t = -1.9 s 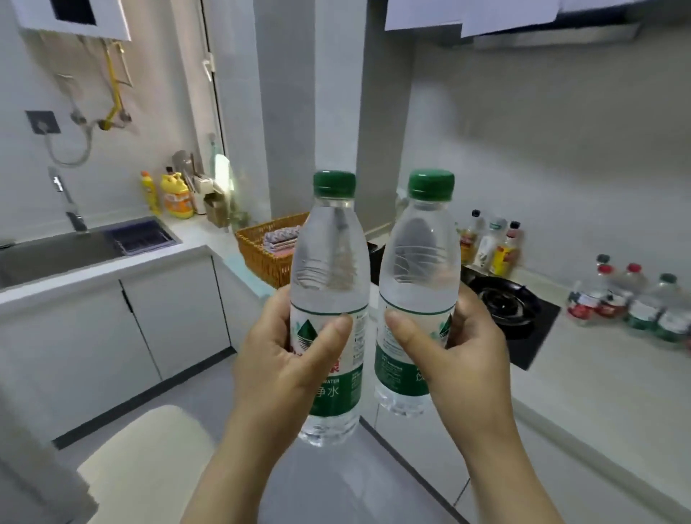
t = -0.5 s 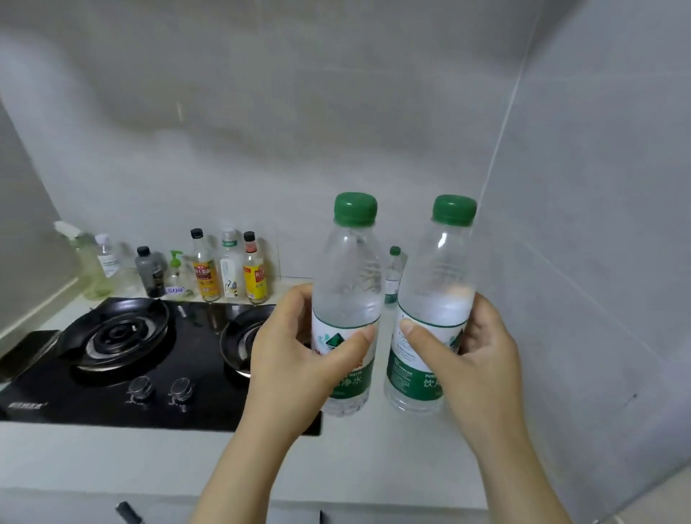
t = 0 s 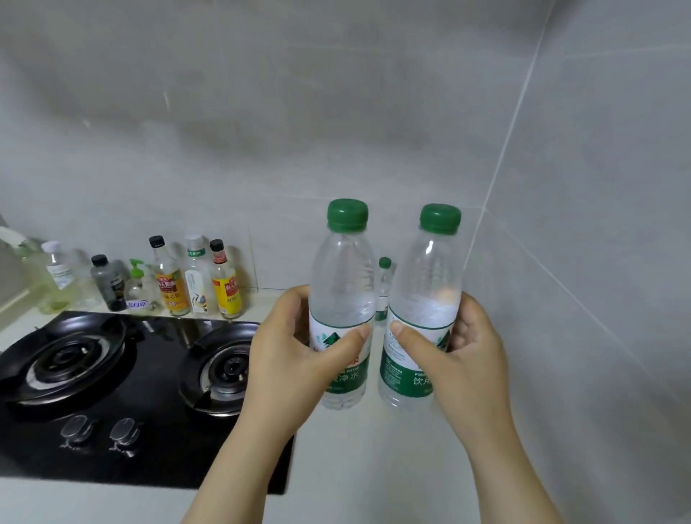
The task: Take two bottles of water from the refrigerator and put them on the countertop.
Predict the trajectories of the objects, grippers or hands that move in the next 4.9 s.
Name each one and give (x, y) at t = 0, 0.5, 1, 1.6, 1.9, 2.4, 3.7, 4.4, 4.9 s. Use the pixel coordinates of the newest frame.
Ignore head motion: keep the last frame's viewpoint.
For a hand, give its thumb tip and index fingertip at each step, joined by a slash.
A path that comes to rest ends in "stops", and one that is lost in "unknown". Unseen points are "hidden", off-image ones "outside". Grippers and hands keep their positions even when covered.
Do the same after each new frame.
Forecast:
green-capped water bottle: (342, 305) (366, 276) (365, 278) (357, 309) (358, 312) (360, 303) (358, 301) (358, 302) (360, 306)
green-capped water bottle: (422, 307) (420, 284) (406, 283) (398, 313) (397, 318) (398, 318) (386, 305) stops
left hand: (364, 338)/(339, 306) (386, 295)/(362, 273) (376, 292)/(362, 276) (369, 325)/(356, 307) (369, 323)/(354, 309) (370, 311)/(355, 300) (370, 307)/(354, 298) (366, 310)/(351, 313) (363, 313)/(353, 319)
right hand: (389, 331)/(417, 292) (400, 299)/(419, 272) (389, 294)/(405, 269) (383, 324)/(397, 304) (383, 326)/(397, 311) (383, 326)/(399, 311) (375, 313)/(390, 296) (372, 312)/(390, 297) (389, 318)/(401, 309)

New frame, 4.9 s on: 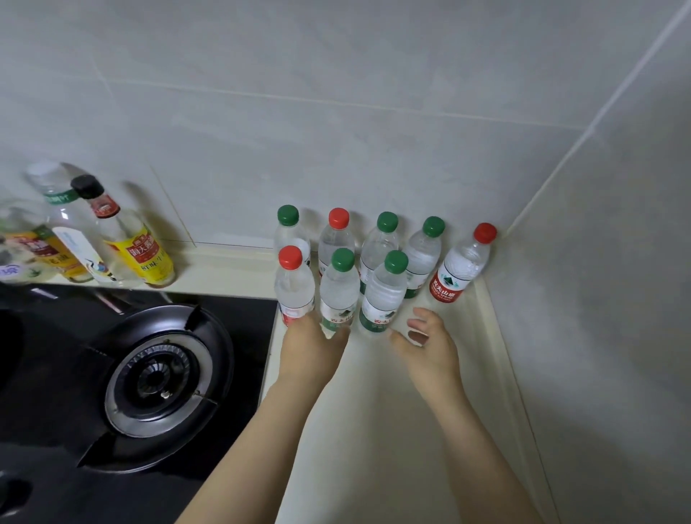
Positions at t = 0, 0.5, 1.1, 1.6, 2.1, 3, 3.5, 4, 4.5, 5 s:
left hand: (345, 323)/(328, 330) (299, 383)/(274, 335) unknown
right hand: (388, 330)/(408, 308) (377, 377)/(389, 347) unknown

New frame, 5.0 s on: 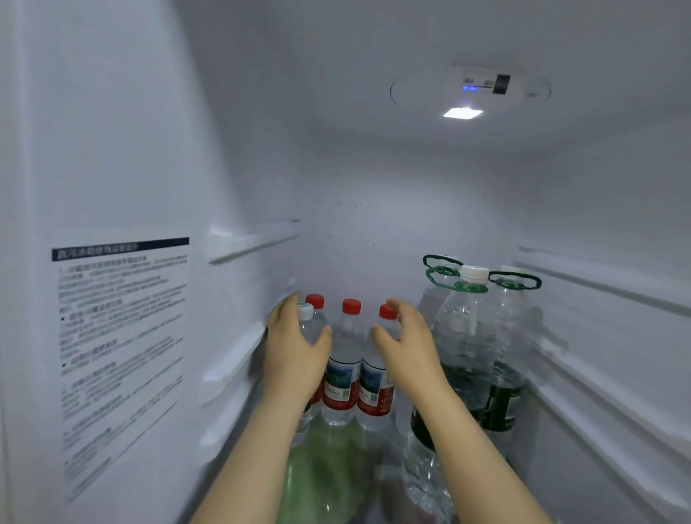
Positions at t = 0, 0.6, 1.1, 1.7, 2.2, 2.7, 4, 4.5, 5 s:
small white-capped water bottle with green label: (308, 362) (305, 358) (310, 364) (309, 370) (313, 417) (313, 428) (381, 486) hidden hidden
red-capped water bottle: (378, 371) (375, 370) (374, 373) (368, 382) (363, 418) (382, 435) outside hidden hidden
left hand: (327, 324)/(299, 285) (321, 336)/(305, 296) (318, 347)/(308, 304) (322, 346)/(295, 309) (332, 364)/(316, 319) (342, 393)/(314, 352) outside/(375, 484) unknown
right hand: (373, 323)/(386, 294) (364, 324)/(388, 292) (363, 338)/(378, 308) (353, 340)/(362, 335) (357, 349)/(359, 355) (381, 374)/(382, 367) outside unknown

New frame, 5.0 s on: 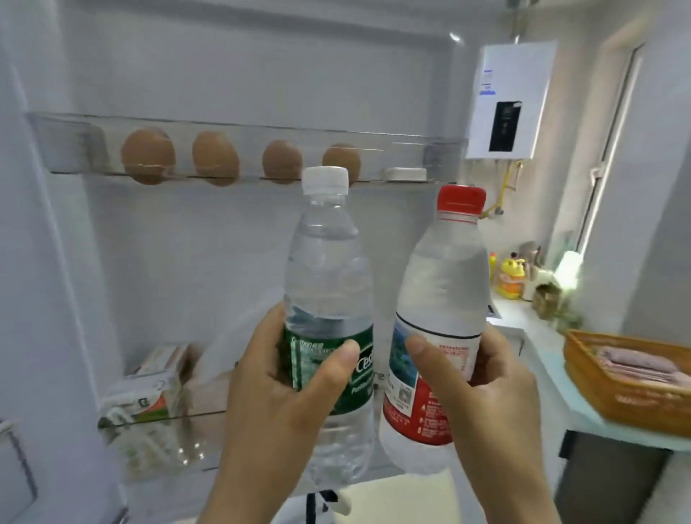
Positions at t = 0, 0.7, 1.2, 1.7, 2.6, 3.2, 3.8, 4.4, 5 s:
small white-capped water bottle with green label: (329, 327) outside outside hidden hidden hidden hidden hidden hidden
red-capped water bottle: (437, 331) outside hidden hidden hidden hidden hidden hidden hidden
left hand: (363, 362)/(348, 305) outside unknown
right hand: (419, 355)/(426, 316) outside unknown

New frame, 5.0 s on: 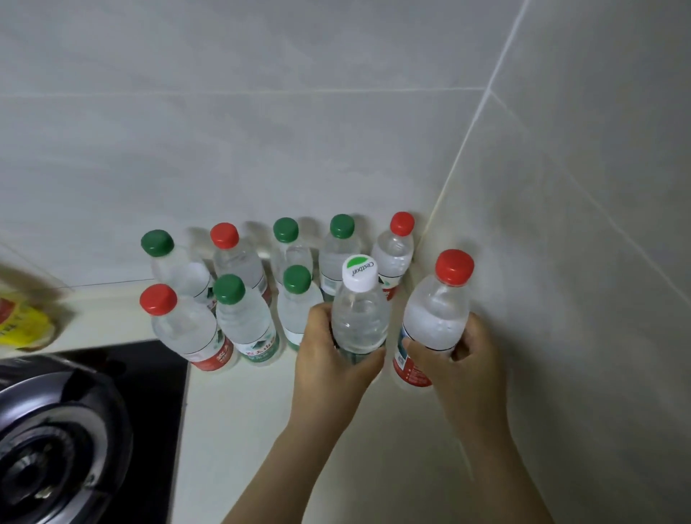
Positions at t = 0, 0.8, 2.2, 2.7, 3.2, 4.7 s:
red-capped water bottle: (433, 321) (423, 328) (408, 302) (405, 307) (405, 307) hidden
left hand: (389, 348)/(355, 315) (379, 326)/(346, 296) (371, 320)/(340, 295) (369, 340)/(346, 327) (194, 476)/(190, 430) unknown
right hand: (403, 344)/(428, 314) (395, 347)/(418, 316) (380, 322)/(406, 293) (413, 343)/(437, 311) (367, 440)/(364, 438) unknown

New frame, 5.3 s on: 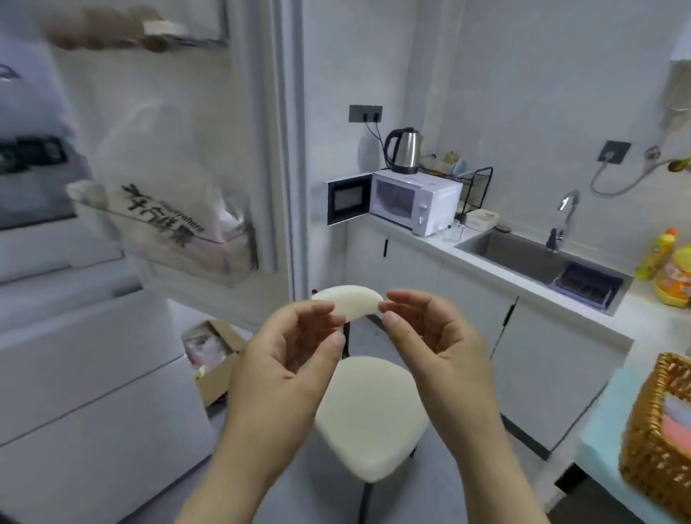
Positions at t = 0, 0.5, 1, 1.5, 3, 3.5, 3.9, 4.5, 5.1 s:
left hand: (335, 336)/(338, 309) outside outside outside outside outside outside outside outside
right hand: (379, 318)/(378, 295) (60, 338)/(50, 316) outside outside outside outside outside outside outside

